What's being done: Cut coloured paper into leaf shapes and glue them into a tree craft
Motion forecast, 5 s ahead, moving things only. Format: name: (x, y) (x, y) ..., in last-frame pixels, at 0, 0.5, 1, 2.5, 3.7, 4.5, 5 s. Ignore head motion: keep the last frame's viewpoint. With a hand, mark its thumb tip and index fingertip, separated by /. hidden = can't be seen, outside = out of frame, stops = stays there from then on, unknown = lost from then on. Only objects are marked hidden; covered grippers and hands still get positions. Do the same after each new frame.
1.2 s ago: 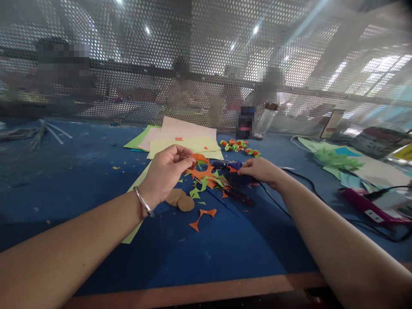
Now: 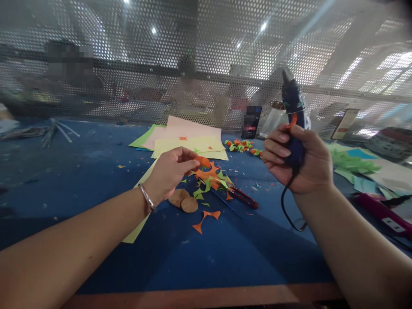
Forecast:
small orange and green paper leaf: (203, 161) (195, 156) (197, 161) (201, 165) (210, 167) (213, 174) (212, 173)
blue hot glue gun: (294, 116) (244, 151) (234, 160) (235, 158) hidden hidden (231, 168)
left hand: (203, 162)/(197, 159) (194, 158)/(189, 155) (195, 163)/(192, 160) (199, 165)/(196, 163) (203, 164)/(202, 166) (214, 176)/(210, 177) (212, 174)/(208, 176)
right hand: (287, 126)/(284, 135) (241, 168)/(243, 172) (234, 176)/(233, 175) (235, 172)/(240, 175) (220, 173)/(223, 175) (217, 176)/(220, 188) (216, 177)/(219, 185)

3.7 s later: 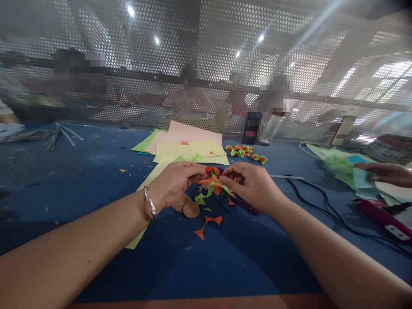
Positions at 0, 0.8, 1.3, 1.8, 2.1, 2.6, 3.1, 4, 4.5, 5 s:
small orange and green paper leaf: (213, 172) (216, 179) (215, 177) (216, 180) (209, 201) stops
orange paper sheet with cut-outs: (207, 182) (207, 182) (207, 182) (207, 182) (207, 182) (207, 182) (207, 179) (191, 167) (184, 153) (189, 156)
dark red-handled snips: (248, 207) (248, 207) (248, 207) (248, 207) (248, 207) (248, 207) (239, 194) (238, 163) (241, 167) (224, 187)
left hand: (206, 169)/(206, 171) (217, 181)/(213, 182) (215, 179)/(211, 181) (213, 177)/(208, 180) (201, 172)/(194, 181) (194, 174)/(188, 183) (200, 177)/(195, 167) (183, 151)/(181, 155) (171, 145)/(167, 141) (181, 154)/(174, 146)
right hand: (223, 178)/(226, 180) (220, 181)/(223, 192) (219, 182)/(222, 190) (221, 185)/(225, 192) (219, 203)/(229, 209) (234, 196)/(244, 199) (243, 200)/(251, 203) (245, 172)/(250, 177) (241, 175)/(244, 171) (230, 200)/(232, 200)

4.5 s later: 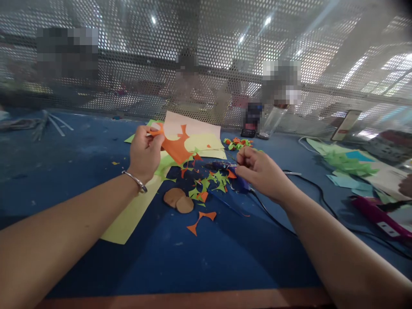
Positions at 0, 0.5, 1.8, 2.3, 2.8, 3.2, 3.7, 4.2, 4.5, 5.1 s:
orange paper sheet with cut-outs: (175, 148) (182, 150) (188, 167) stops
dark red-handled snips: (234, 166) (219, 188) (226, 180) (231, 173) (231, 166) (232, 166) (232, 165) (239, 155) (251, 150) (251, 149)
long yellow paper strip: (136, 206) (136, 206) (134, 189) (122, 126) (144, 183) (187, 227) (180, 203) (201, 191) (203, 166) (224, 171)
left hand: (163, 138)/(158, 133) (174, 148)/(167, 139) (158, 155)/(148, 154) (111, 101)/(95, 91) (165, 125)/(167, 129) (223, 180)/(218, 193) (198, 155)/(194, 162) (219, 179)/(221, 180) (214, 174)/(213, 177) (227, 191)/(228, 192)
right hand: (237, 171)/(240, 167) (224, 197)/(226, 197) (224, 185)/(230, 189) (224, 177)/(230, 186) (223, 166)/(228, 181) (227, 184)/(227, 189) (225, 171)/(233, 181) (224, 158)/(235, 173) (235, 147)/(229, 162) (228, 158)/(217, 163)

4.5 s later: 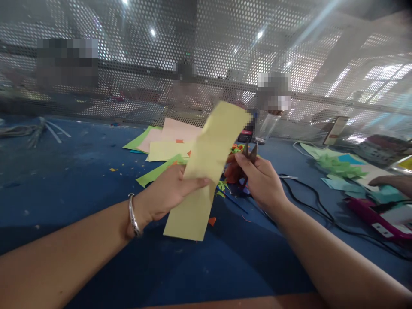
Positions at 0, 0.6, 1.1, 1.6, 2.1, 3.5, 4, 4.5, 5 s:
dark red-handled snips: (250, 155) (251, 155) (251, 154) (229, 170) (225, 174) (217, 175) (220, 173) (227, 174) (228, 178)
long yellow paper strip: (204, 172) (223, 176) (209, 171) (191, 156) (187, 148) (171, 122) (166, 122) (172, 131) (174, 197)
left hand: (215, 179)/(214, 182) (229, 196)/(229, 196) (221, 179)/(222, 179) (209, 164)/(209, 163) (209, 166)/(212, 164) (202, 171)/(203, 161) (203, 169)/(204, 159) (207, 174)/(208, 171) (200, 187)/(195, 189)
right hand: (235, 153)/(229, 167) (228, 163)/(217, 168) (235, 153)/(226, 165) (212, 177)/(218, 184) (209, 182)/(218, 189) (211, 182)/(215, 188) (212, 182)/(215, 184) (218, 181)/(227, 186) (215, 186)/(219, 188)

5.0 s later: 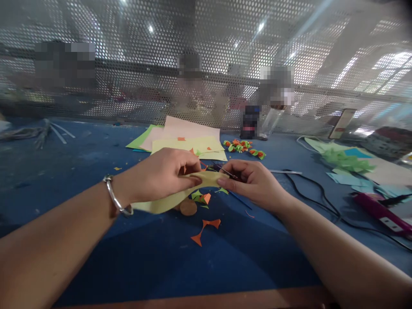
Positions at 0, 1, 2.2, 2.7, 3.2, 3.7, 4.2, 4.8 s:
dark red-handled snips: (230, 174) (221, 165) (223, 169) stops
long yellow paper strip: (177, 193) (154, 225) (162, 232) (161, 233) (161, 233) (161, 232) (163, 233) (165, 235)
left hand: (203, 184)/(198, 185) (209, 180)/(209, 173) (208, 169)/(198, 165) (210, 171)/(199, 165) (209, 171)/(199, 163) (209, 171)/(197, 159) (212, 170)/(201, 150) (215, 172)/(204, 151)
right hand: (218, 182)/(222, 184) (219, 172)/(217, 175) (217, 177)/(222, 179) (216, 177)/(224, 181) stops

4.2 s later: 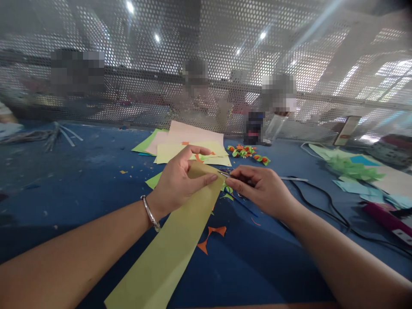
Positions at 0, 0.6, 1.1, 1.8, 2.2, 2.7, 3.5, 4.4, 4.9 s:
long yellow paper strip: (172, 239) (174, 241) (175, 243) (175, 247) (176, 247) (178, 246) (188, 243) stops
left hand: (221, 176)/(208, 156) (224, 178)/(212, 156) (224, 180)/(212, 157) (226, 183)/(213, 159) (226, 183)/(214, 161) (225, 184)/(215, 161) (223, 182)/(223, 184) (225, 184)/(224, 187) (227, 186)/(224, 191)

